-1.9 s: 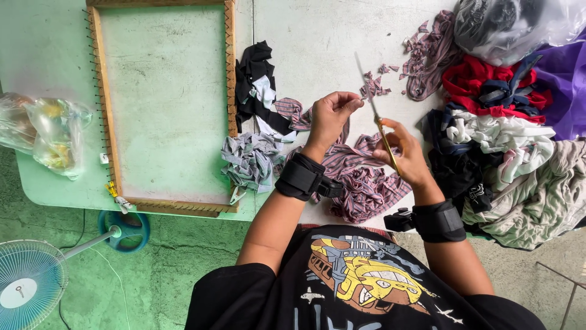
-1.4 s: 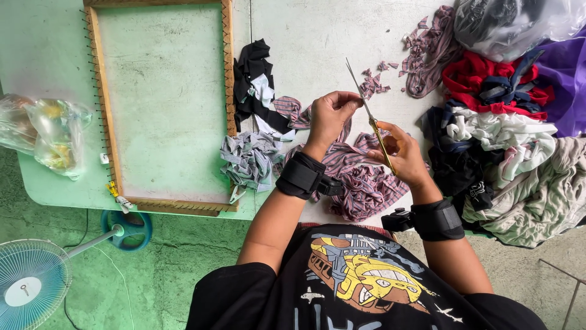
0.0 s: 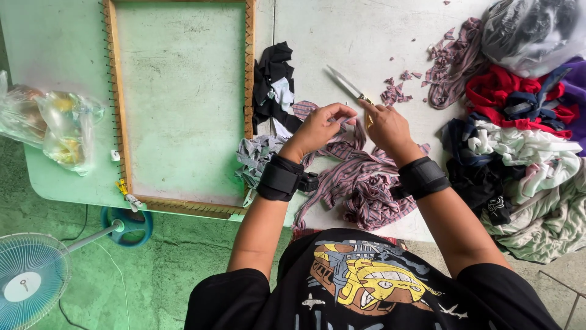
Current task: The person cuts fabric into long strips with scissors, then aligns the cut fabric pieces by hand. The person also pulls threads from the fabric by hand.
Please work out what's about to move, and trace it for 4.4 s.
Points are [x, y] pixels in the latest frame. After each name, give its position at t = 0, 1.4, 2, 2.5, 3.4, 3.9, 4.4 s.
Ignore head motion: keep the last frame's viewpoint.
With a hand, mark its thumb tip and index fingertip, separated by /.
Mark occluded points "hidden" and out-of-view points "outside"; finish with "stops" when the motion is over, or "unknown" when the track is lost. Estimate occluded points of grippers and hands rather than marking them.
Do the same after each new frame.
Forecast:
long pink striped fabric strip: [309, 112] [331, 117] [332, 114] [340, 114] [327, 120] [319, 120] [311, 119]
left hand: [343, 123]/[356, 114] [352, 139]/[373, 107] [236, 91]/[247, 96] [323, 121]/[324, 90] [284, 112]/[281, 116] [306, 135]/[304, 120] [375, 136]/[373, 137]
right hand: [367, 124]/[360, 99] [399, 143]/[395, 141] [461, 153]/[464, 146] [426, 144]/[428, 138] [410, 132]/[407, 134] [391, 135]/[385, 126] [384, 139]/[384, 133]

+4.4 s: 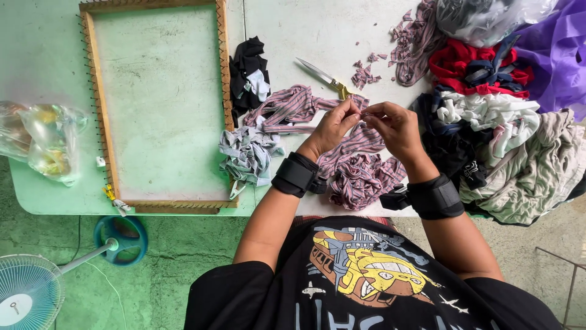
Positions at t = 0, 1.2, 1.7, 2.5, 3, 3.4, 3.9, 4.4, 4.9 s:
left hand: [358, 116]/[356, 117] [331, 123]/[329, 132] [330, 127]/[327, 133] [351, 124]/[346, 122] [333, 114]/[331, 114] [346, 115]/[343, 116] [335, 108]/[336, 112] [330, 110]/[339, 97] [349, 118]/[347, 118]
right hand: [367, 118]/[367, 113] [393, 126]/[393, 116] [381, 125]/[387, 121] [370, 122]/[373, 120] [379, 128]/[374, 117] [350, 118]/[345, 110] [349, 119]/[351, 117] [349, 118]/[345, 119] [362, 111]/[361, 111]

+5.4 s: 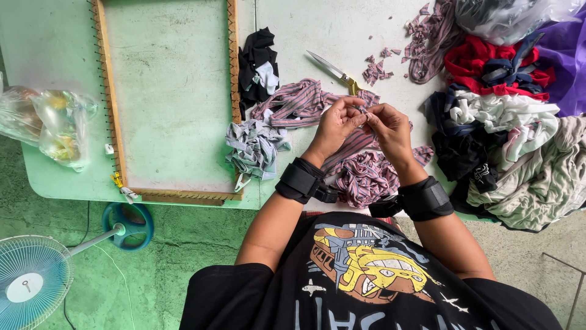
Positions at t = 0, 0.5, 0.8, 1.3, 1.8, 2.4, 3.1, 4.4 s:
left hand: [364, 116]/[363, 107] [358, 115]/[359, 114] [359, 116]/[356, 114] [358, 118]/[355, 116] [348, 118]/[351, 104] [362, 113]/[363, 109] [357, 110]/[359, 107] [354, 111]/[355, 111]
right hand: [367, 115]/[365, 115] [363, 120]/[365, 112] [370, 113]/[373, 113] [368, 117]/[373, 107] [357, 121]/[358, 114] [368, 111]/[379, 89] [362, 115]/[368, 109] [362, 122]/[364, 107]

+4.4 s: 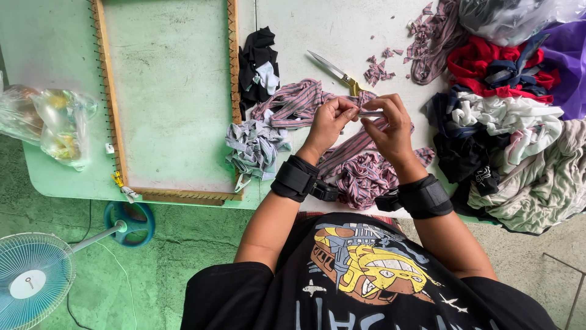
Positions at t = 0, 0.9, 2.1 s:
left hand: [355, 111]/[356, 111] [365, 121]/[363, 117] [346, 114]/[349, 114]
right hand: [363, 122]/[366, 108] [365, 109]/[363, 115] [354, 136]/[354, 131]

